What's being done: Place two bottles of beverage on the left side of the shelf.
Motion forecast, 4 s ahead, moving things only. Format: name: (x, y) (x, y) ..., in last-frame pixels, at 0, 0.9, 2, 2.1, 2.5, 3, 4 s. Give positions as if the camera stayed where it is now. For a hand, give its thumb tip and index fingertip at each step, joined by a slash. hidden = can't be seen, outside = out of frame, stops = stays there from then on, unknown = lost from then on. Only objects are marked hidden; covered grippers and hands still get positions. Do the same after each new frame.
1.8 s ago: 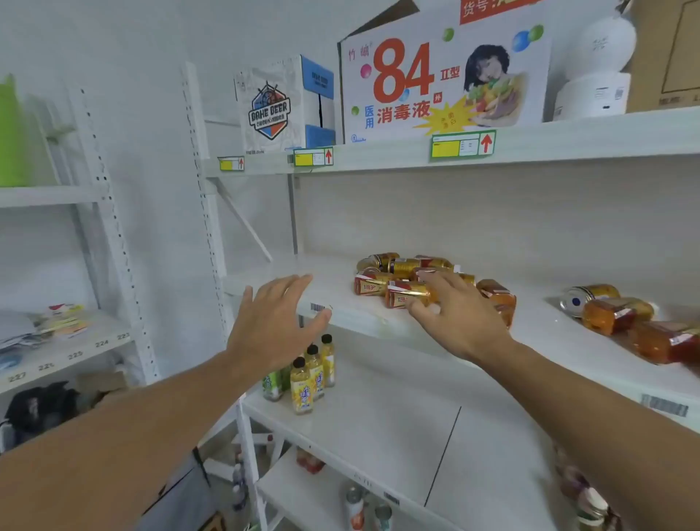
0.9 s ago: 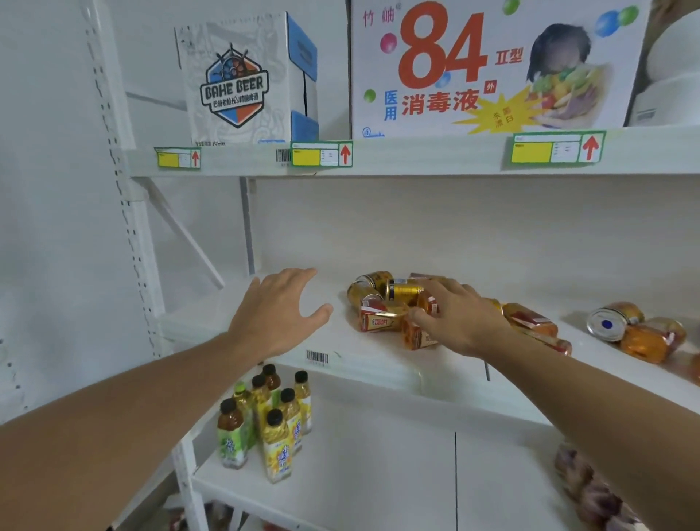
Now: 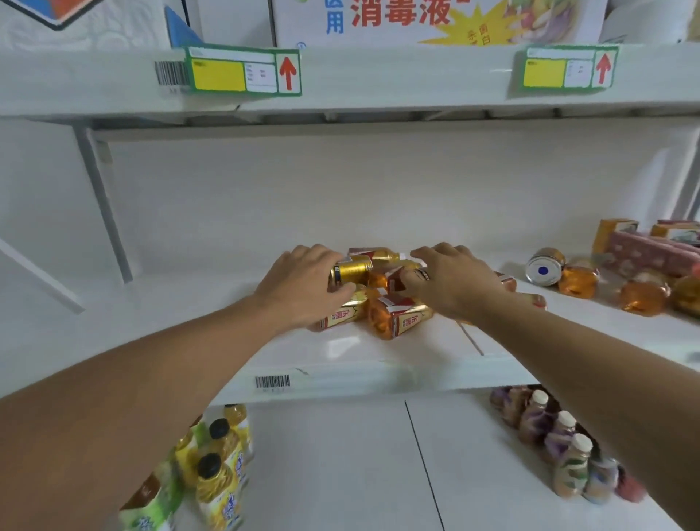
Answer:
amber tea bottle with red and gold label: (345, 311) (351, 303) (200, 238) (185, 242) (144, 262) (150, 271) (157, 265)
amber tea bottle with red and gold label: (399, 315) (390, 324) (293, 245) (277, 243) (211, 258) (190, 268) (188, 262)
left hand: (354, 283)/(343, 258) (347, 315)/(335, 296) (210, 242)/(201, 232) (193, 249)/(187, 235) (152, 270)/(142, 250) (157, 279)/(151, 259) (147, 267)/(128, 243)
right hand: (405, 271)/(415, 253) (372, 293)/(401, 311) (281, 250)/(296, 241) (266, 248)/(280, 241) (203, 263)/(215, 247) (184, 277)/(194, 258) (177, 273)/(212, 264)

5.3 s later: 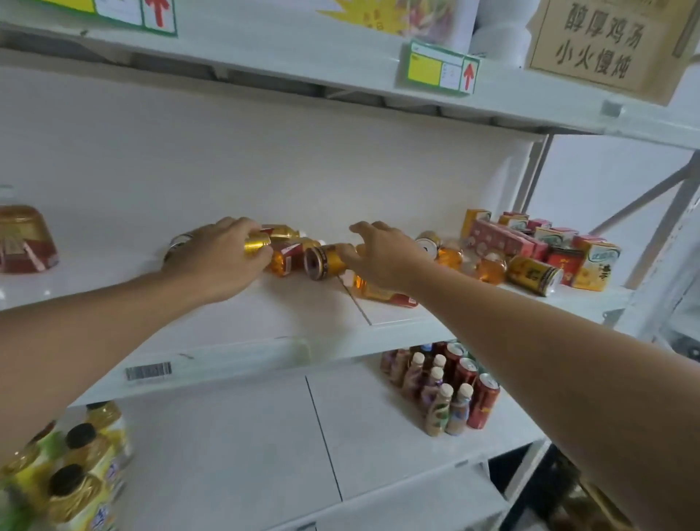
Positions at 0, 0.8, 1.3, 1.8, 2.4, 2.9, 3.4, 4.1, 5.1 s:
amber tea bottle with red and gold label: (383, 291) (402, 284) (396, 287) (353, 300) (338, 294) (327, 282) (77, 241) outside outside
amber tea bottle with red and gold label: (377, 257) (377, 257) (380, 256) (407, 275) (395, 285) (387, 253) (226, 238) (70, 243) outside
left hand: (270, 246)/(260, 230) (405, 278)/(371, 257) (390, 303)/(384, 270) (343, 317)/(351, 281) (368, 286)/(294, 270) (338, 283)/(325, 313) (101, 241)/(70, 224) outside outside
right hand: (340, 244)/(352, 226) (388, 245)/(388, 239) (385, 257)/(387, 259) (402, 267)/(409, 263) (385, 276)/(398, 267) (383, 259)/(393, 262) (212, 242)/(224, 229) (43, 250)/(67, 236) outside/(6, 245)

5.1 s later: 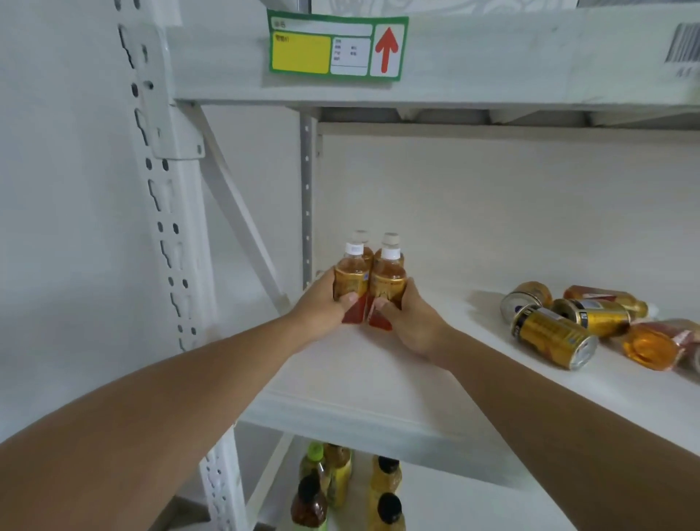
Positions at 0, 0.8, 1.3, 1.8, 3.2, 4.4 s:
amber tea bottle with red and gold label: (351, 286) (353, 279) (353, 278) (358, 272) stops
amber tea bottle with red and gold label: (386, 289) (386, 284) (386, 283) (391, 274) stops
amber tea bottle with red and gold label: (660, 343) (660, 343) (660, 343) (660, 343) (660, 343) (677, 343)
left hand: (354, 293)/(355, 267) (367, 291)/(360, 270) (369, 294)/(361, 275) (358, 296)/(325, 259) outside/(664, 319) (686, 334)/(640, 334)
right hand: (380, 298)/(390, 284) (380, 292)/(386, 284) (377, 293)/(383, 284) (415, 298)/(436, 274) outside (613, 298)/(593, 283)

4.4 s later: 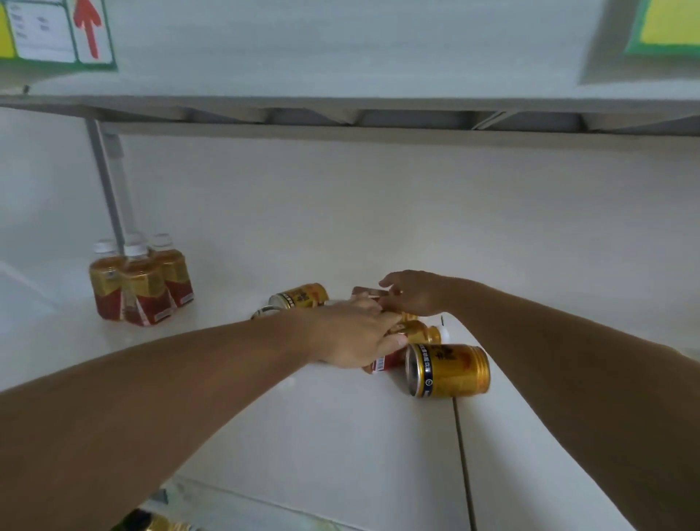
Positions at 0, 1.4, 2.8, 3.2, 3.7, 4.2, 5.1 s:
amber tea bottle with red and gold label: (402, 344) (158, 268) (78, 301) (82, 297) (91, 297) (69, 296) (71, 297)
amber tea bottle with red and gold label: (377, 298) (300, 277) (119, 308) (120, 299) (117, 299) (106, 299) (106, 299)
left hand: (401, 335)/(385, 335) (170, 278)/(163, 272) (67, 322)/(87, 297) (75, 317)/(96, 291) (80, 317)/(96, 290) (59, 321)/(75, 280) (57, 434)/(69, 357)
right hand: (376, 299)/(381, 283) (276, 260)/(322, 242) (92, 324)/(138, 315) (94, 313)/(145, 305) (88, 314)/(147, 302) (72, 315)/(140, 298) (114, 426)/(202, 364)

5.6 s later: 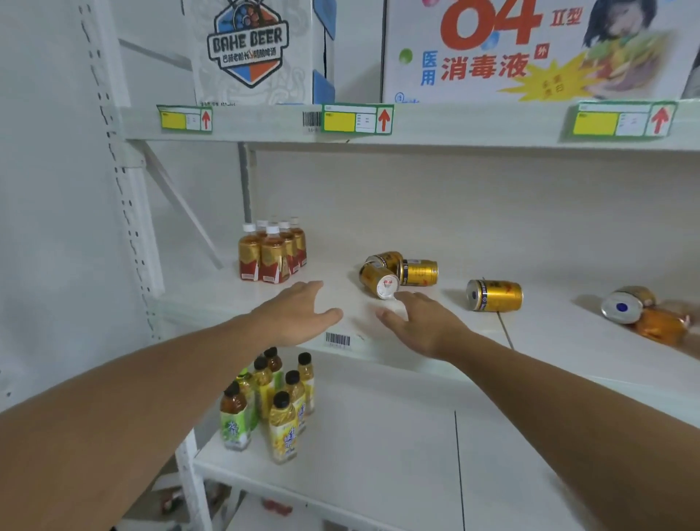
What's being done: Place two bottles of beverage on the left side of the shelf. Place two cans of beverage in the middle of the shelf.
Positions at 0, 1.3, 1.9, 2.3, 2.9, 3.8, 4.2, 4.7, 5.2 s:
gold drink can: (378, 279) (378, 279) (382, 282) (384, 283) (375, 273) (347, 279) (327, 277) (326, 264) (326, 256)
gold drink can: (494, 296) (485, 295) (480, 298) (482, 294) (470, 270) (423, 284) (386, 285) (353, 271) (349, 263)
left hand: (342, 308)/(322, 278) (412, 295)/(396, 282) (355, 277)/(395, 260) (389, 295)/(400, 268) (379, 293)/(382, 261) (367, 279)/(353, 267) (343, 275)/(335, 268) (332, 263)/(323, 256) (330, 255)/(321, 248)
right hand: (379, 309)/(395, 296) (509, 300)/(502, 288) (497, 312)/(487, 282) (500, 314)/(488, 288) (476, 273)/(478, 259) (427, 286)/(431, 265) (380, 287)/(385, 264) (336, 268)/(352, 252) (334, 259)/(353, 248)

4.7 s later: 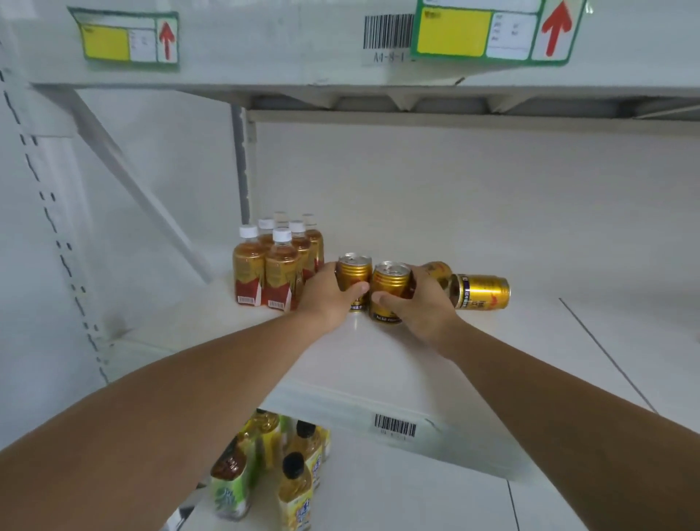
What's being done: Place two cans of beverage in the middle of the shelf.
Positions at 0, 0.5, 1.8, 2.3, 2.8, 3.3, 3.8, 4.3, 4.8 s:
gold drink can: (353, 281) (351, 268) (355, 265) stops
gold drink can: (390, 291) (380, 276) (385, 270) (384, 269) (387, 268) (387, 268) (387, 268) (387, 268) hidden
left hand: (366, 283)/(351, 271) (358, 268)/(344, 257) (363, 270)/(334, 247) (353, 252)/(336, 225) (373, 274)/(361, 241) (484, 354)/(444, 299) (494, 364)/(461, 304) (460, 293)/(452, 257) (424, 274)/(414, 255)
right hand: (373, 293)/(393, 267) (365, 275)/(390, 259) (370, 268)/(397, 258) (379, 260)/(408, 239) (447, 273)/(458, 251) (626, 356)/(609, 318) (596, 362)/(592, 318) (515, 299)/(516, 266) (477, 294)/(473, 257)

